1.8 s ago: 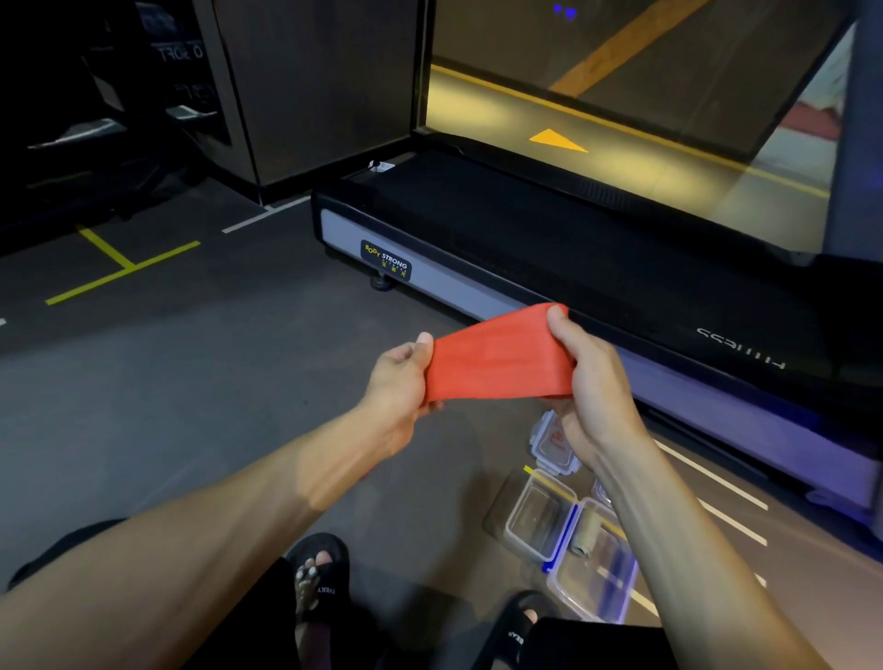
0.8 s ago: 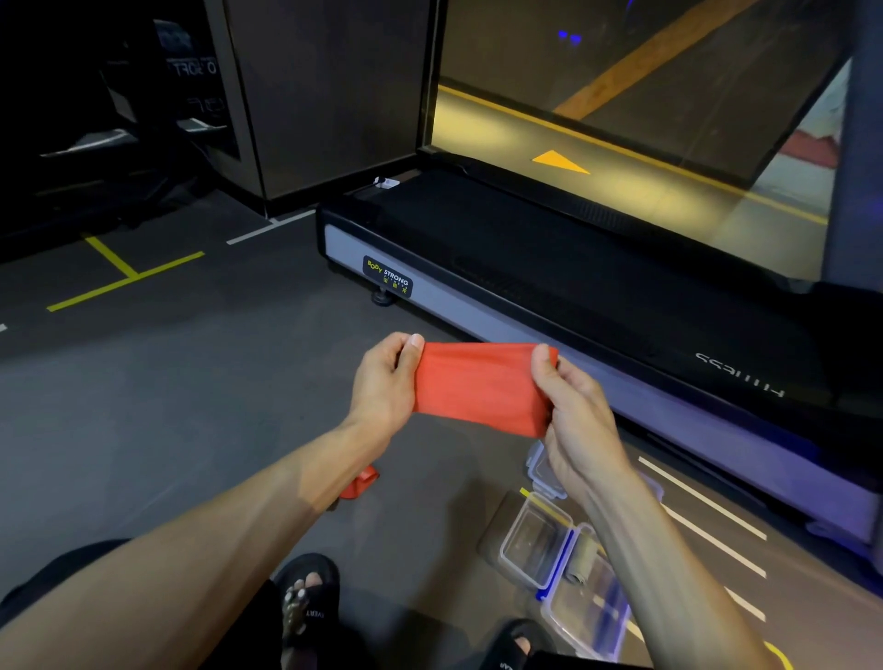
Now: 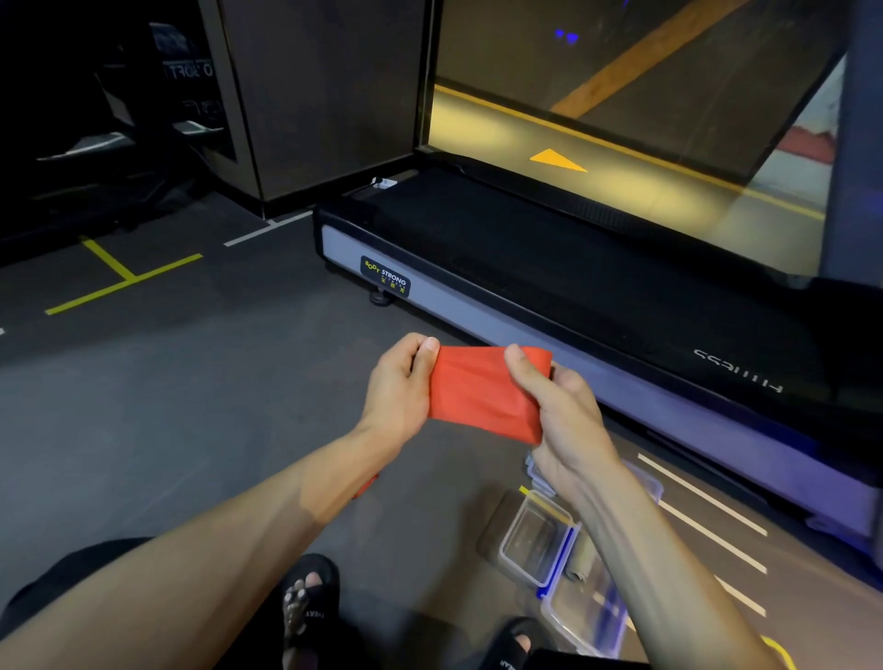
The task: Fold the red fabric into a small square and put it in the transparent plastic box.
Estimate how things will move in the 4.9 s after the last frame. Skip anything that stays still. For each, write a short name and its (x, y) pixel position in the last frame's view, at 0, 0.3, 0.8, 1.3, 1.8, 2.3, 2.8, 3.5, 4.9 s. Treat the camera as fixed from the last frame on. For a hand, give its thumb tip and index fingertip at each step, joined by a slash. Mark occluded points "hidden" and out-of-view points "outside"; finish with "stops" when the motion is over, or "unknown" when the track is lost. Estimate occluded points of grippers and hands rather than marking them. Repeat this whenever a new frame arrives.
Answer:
red fabric band: (484, 390) (476, 389) (483, 393) (476, 392) (479, 389) (473, 382) (470, 383) (486, 381) (548, 504)
left hand: (429, 338)/(431, 368) (425, 336)/(428, 365) (438, 340)/(440, 370) (435, 336)/(439, 366) (448, 336)/(451, 367) (450, 333)/(457, 360) (459, 334)/(469, 358) (476, 330)/(475, 371) (454, 439)/(467, 435)
right hand: (511, 347)/(492, 362) (519, 343)/(487, 360) (528, 344)/(485, 360) (489, 358)/(473, 360) (487, 336)/(468, 357) (487, 342)/(467, 353) (492, 347)/(466, 353) (509, 345)/(491, 356) (546, 494)/(556, 500)

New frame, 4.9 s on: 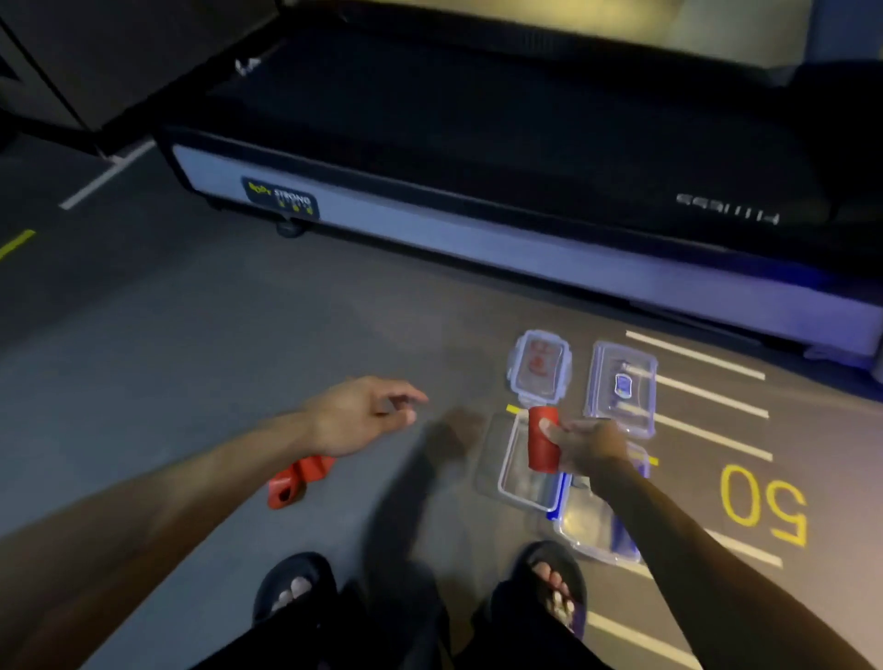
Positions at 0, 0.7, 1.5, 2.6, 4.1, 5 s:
red fabric band: (544, 439) (522, 442) (523, 449) stops
red fabric band: (295, 478) (295, 478) (295, 478) (330, 380) (303, 314) (435, 412)
left hand: (408, 412)/(424, 401) (385, 463)/(403, 459) (321, 490)/(333, 486) (226, 329)/(225, 354) (159, 231)/(127, 218) (293, 407)/(314, 292)
right hand: (538, 430)/(551, 431) (518, 425)/(529, 435) (446, 455)/(448, 445) (319, 375)/(261, 308) (236, 488)/(249, 435) (328, 394)/(277, 358)

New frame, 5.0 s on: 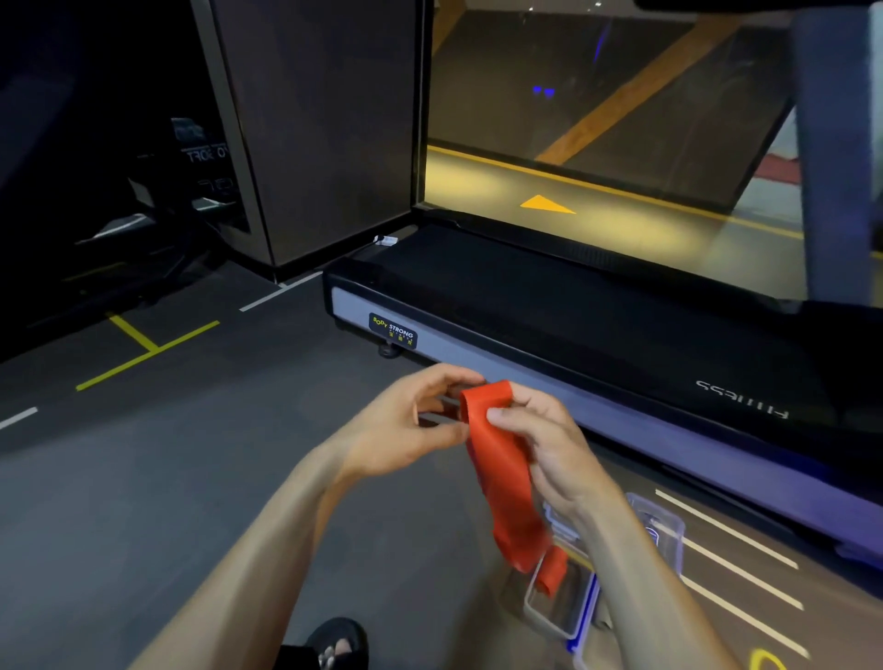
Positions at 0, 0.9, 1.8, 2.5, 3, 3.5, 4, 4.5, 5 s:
red fabric band: (502, 470) (467, 465) (444, 474) (459, 466) (431, 472) (448, 466) (459, 458) (446, 470) (453, 454)
left hand: (461, 427)/(480, 384) (456, 388)/(464, 389) (451, 400)/(456, 391) (451, 396)/(466, 385) (448, 395)/(462, 394) (456, 398)/(466, 394) (462, 394)/(468, 385) (462, 392)/(473, 388) (456, 406)/(467, 389)
right hand: (485, 418)/(468, 403) (479, 381)/(481, 388) (468, 404)/(470, 397) (478, 399)/(481, 391) (479, 409)/(473, 397) (471, 408)/(475, 394) (479, 398)/(478, 395) (477, 399)/(480, 395) (475, 407)/(473, 404)

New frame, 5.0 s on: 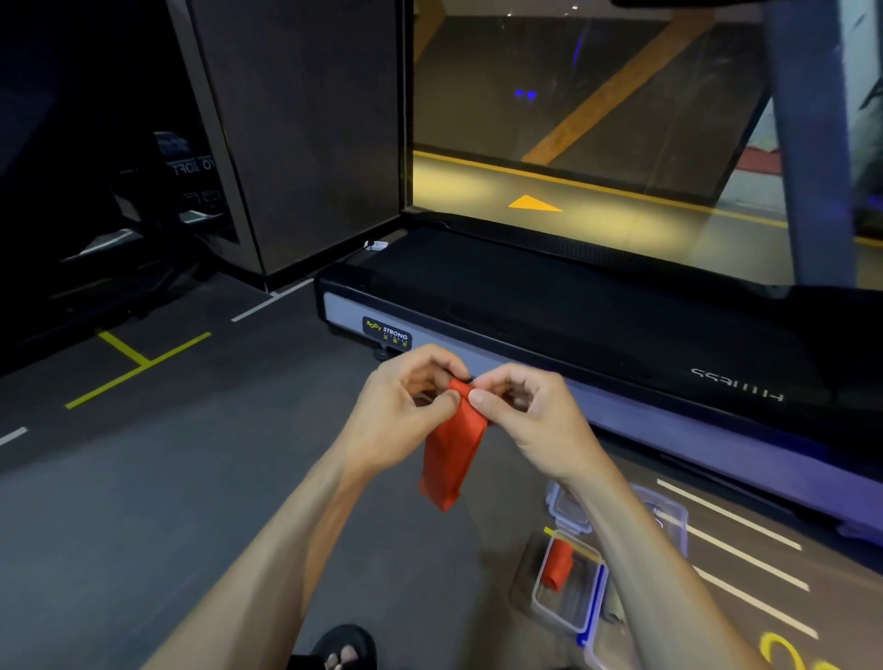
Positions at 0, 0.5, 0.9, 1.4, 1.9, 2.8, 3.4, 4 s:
red fabric band: (453, 445) (453, 456) (450, 464) (442, 464) (427, 472) (436, 473) (421, 470) (421, 466)
left hand: (453, 396)/(463, 378) (469, 405)/(483, 421) (466, 401)/(476, 426) (463, 395)/(467, 423) (468, 392)/(456, 431) (466, 410)/(468, 438) (461, 411)/(460, 441) (459, 415)/(452, 434)
right hand: (473, 396)/(471, 393) (486, 381)/(480, 385) (487, 385)/(486, 388) (470, 396)/(481, 399) (475, 400)/(462, 396) (471, 419)/(481, 417) (468, 413)/(458, 409) (464, 412)/(479, 411)

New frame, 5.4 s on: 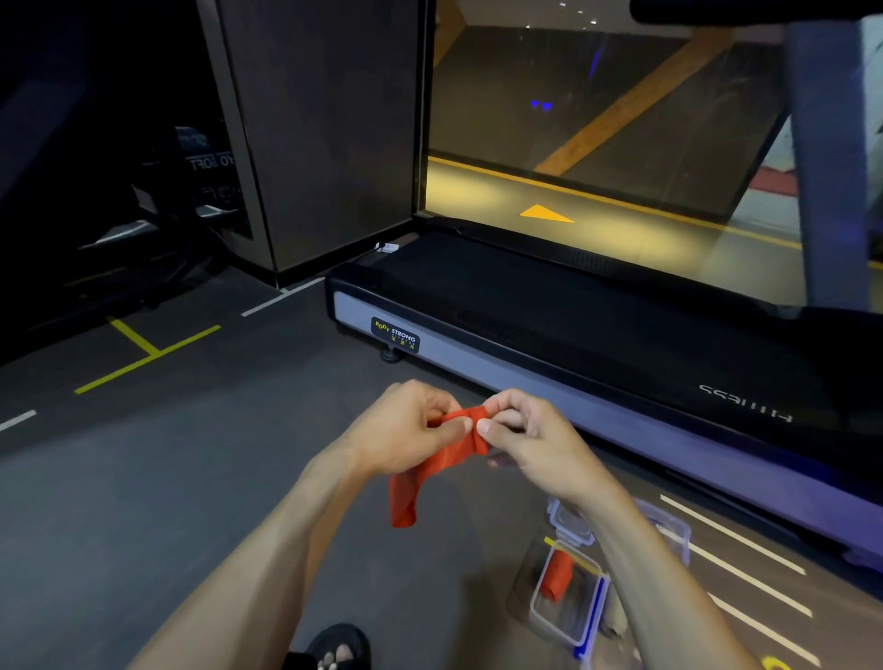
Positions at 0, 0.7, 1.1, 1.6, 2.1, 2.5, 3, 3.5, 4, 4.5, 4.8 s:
red fabric band: (430, 461) (433, 463) (432, 471) (436, 465) (441, 465) (440, 458) (445, 458) (450, 461) (453, 459) stops
left hand: (467, 420)/(455, 436) (475, 423)/(457, 442) (474, 420)/(472, 439) (477, 425)/(467, 438) (476, 422)/(473, 436) (473, 419)/(455, 439) (472, 422)/(467, 440) (480, 418)/(480, 439) (476, 425)/(462, 451) (477, 433)/(472, 439) (480, 425)/(479, 439)
right hand: (480, 424)/(480, 420) (479, 423)/(493, 413) (476, 428)/(480, 423) (473, 428)/(485, 427) (471, 439)/(493, 430) (474, 417)/(462, 414) (481, 423)/(490, 420) (465, 437)/(491, 420) (486, 417)/(484, 422) (492, 416)/(515, 414) (479, 423)/(517, 412)

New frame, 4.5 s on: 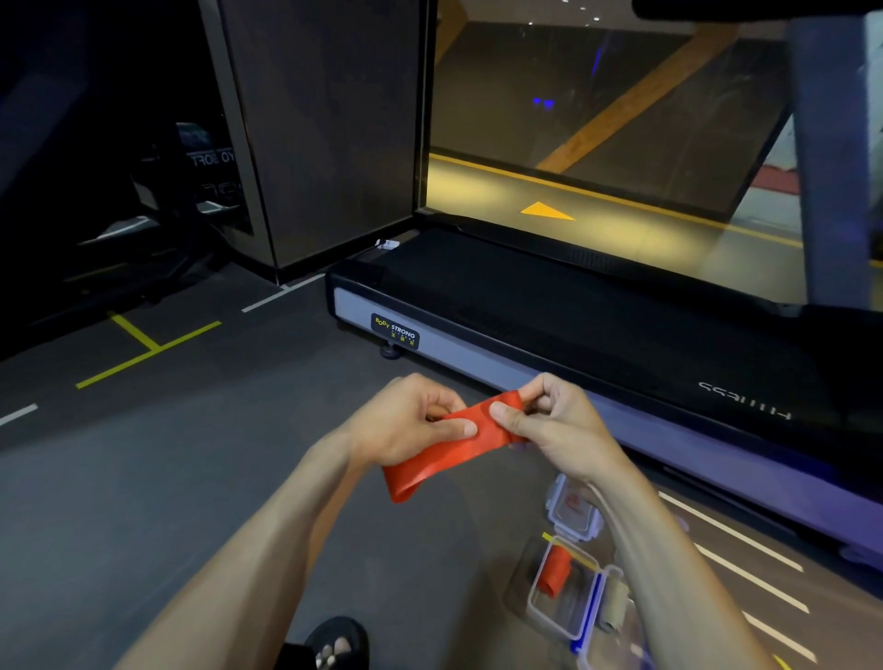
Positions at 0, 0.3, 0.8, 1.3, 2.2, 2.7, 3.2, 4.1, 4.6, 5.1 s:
red fabric band: (453, 446) (454, 447) (463, 461) (458, 471) (448, 437) (444, 442) stops
left hand: (474, 426)/(469, 433) (477, 419)/(476, 432) (481, 421)/(487, 444) (502, 414)/(485, 440) (463, 410)/(460, 423) (467, 410)/(458, 417) (472, 411)/(465, 420) (475, 402)/(463, 422) (485, 407)/(472, 427) (476, 407)/(465, 424)
right hand: (489, 410)/(512, 408) (476, 416)/(515, 406) (472, 428)/(517, 420) (460, 451)/(509, 422) (503, 416)/(485, 407) (490, 417)/(488, 401) (492, 413)/(489, 398) (488, 417)/(489, 399) (467, 439)/(499, 413) (482, 417)/(471, 416)

